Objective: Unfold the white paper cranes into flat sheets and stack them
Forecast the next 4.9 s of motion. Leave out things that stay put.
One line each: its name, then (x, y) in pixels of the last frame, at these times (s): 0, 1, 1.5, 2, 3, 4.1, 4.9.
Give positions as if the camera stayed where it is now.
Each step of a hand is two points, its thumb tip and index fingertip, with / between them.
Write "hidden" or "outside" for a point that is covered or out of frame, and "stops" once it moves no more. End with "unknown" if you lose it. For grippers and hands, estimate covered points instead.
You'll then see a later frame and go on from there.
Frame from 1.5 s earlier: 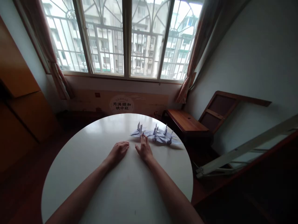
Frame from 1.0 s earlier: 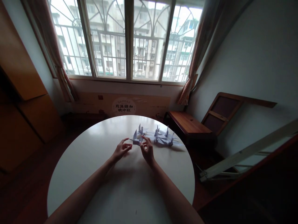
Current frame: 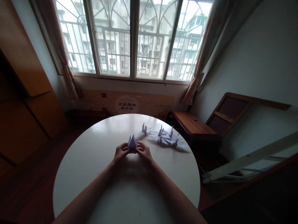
right hand: (134, 149)/(135, 142) (134, 149)/(135, 147) (134, 149)/(135, 149) (137, 148)/(136, 149) (137, 147)/(138, 142) (132, 154)/(132, 155) (135, 148)/(139, 144)

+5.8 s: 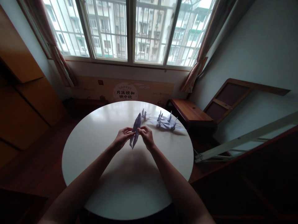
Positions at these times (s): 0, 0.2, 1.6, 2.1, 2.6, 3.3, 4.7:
left hand: (136, 133)/(134, 130) (137, 134)/(133, 132) (135, 135)/(134, 130) (133, 130)/(130, 124) (130, 129)/(129, 125) (133, 127)/(134, 129) (134, 133)/(133, 128)
right hand: (138, 128)/(138, 130) (140, 127)/(141, 128) (137, 129)/(137, 131) (138, 129)/(140, 127) (139, 130)/(137, 129) (141, 129)/(141, 129) (144, 127)/(145, 127)

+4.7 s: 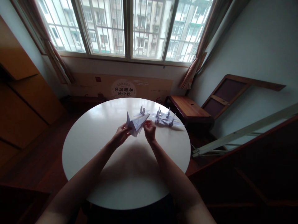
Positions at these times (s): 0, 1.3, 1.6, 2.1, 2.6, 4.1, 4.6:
white paper crane: (136, 124) (135, 125) (136, 124) (137, 126) (141, 129) (137, 133) (134, 136)
left hand: (133, 129)/(132, 124) (126, 121)/(128, 124) (127, 122)/(126, 120) (129, 127)/(125, 126) (132, 133)/(130, 133) (132, 129)/(133, 127) (134, 130)/(134, 130)
right hand: (143, 123)/(144, 123) (143, 122)/(143, 120) (144, 121)/(145, 120) (150, 118)/(144, 121) (143, 126)/(143, 121) (143, 123)/(142, 118) (137, 129)/(134, 125)

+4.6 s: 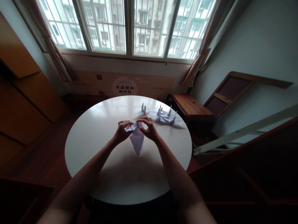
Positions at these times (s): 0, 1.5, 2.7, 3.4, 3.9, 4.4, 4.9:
white paper crane: (136, 134) (141, 136) (134, 125) (116, 127) (102, 126) stops
white paper crane: (160, 119) (160, 119) (160, 119) (159, 119) (151, 116) (134, 124) (134, 122)
left hand: (136, 128)/(135, 128) (129, 128)/(136, 127) (123, 122)/(118, 117) (126, 130)/(125, 124) (131, 126)/(132, 124) (135, 126)/(134, 123) (135, 125)/(128, 117)
right hand: (139, 126)/(136, 122) (145, 122)/(145, 124) (145, 126)/(144, 124) (154, 120)/(154, 117) (151, 120)/(152, 114) (140, 123)/(138, 121) (135, 127)/(137, 118)

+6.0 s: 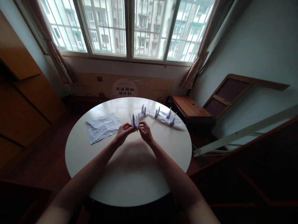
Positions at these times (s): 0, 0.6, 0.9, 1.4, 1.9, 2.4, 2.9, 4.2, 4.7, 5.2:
white paper crane: (136, 123) (135, 123) (134, 123) (132, 123) (131, 128) (132, 126) (127, 123) (136, 129) (135, 128) (138, 126)
left hand: (136, 127)/(132, 128) (134, 126)/(133, 126) (134, 124)/(133, 126) (132, 124)/(130, 124) (130, 121)/(129, 124) (132, 123)/(128, 121) (125, 121)/(118, 119) (135, 127)/(133, 127) (133, 125)/(131, 124) (136, 130)/(136, 128)
right hand: (138, 126)/(138, 125) (137, 126)/(141, 119) (136, 128)/(136, 125) (134, 130)/(134, 130) (135, 130)/(137, 119) (134, 129)/(136, 129) (134, 131)/(134, 129) (136, 126)/(139, 127) (136, 126)/(139, 126) (138, 125)/(141, 125)

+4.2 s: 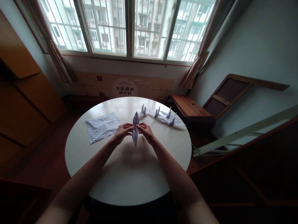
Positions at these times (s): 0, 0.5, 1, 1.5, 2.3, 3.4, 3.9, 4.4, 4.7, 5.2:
white paper crane: (136, 128) (135, 128) (137, 125) (136, 126) (135, 124) (137, 122) (135, 125) (140, 125) (140, 126) (142, 128)
left hand: (135, 127)/(133, 127) (133, 125)/(131, 124) (136, 130)/(135, 127) (134, 129)/(133, 124) (132, 124)/(131, 120) (133, 125)/(133, 124) (131, 121)/(131, 120) (136, 131)/(137, 122) (140, 134)/(137, 121) (140, 134)/(137, 133)
right hand: (136, 125)/(138, 127) (136, 126)/(138, 126) (138, 125)/(141, 124) (137, 125)/(140, 125) (136, 126)/(139, 126) (142, 123)/(140, 123) (140, 123)/(139, 122) (142, 123)/(144, 122) stops

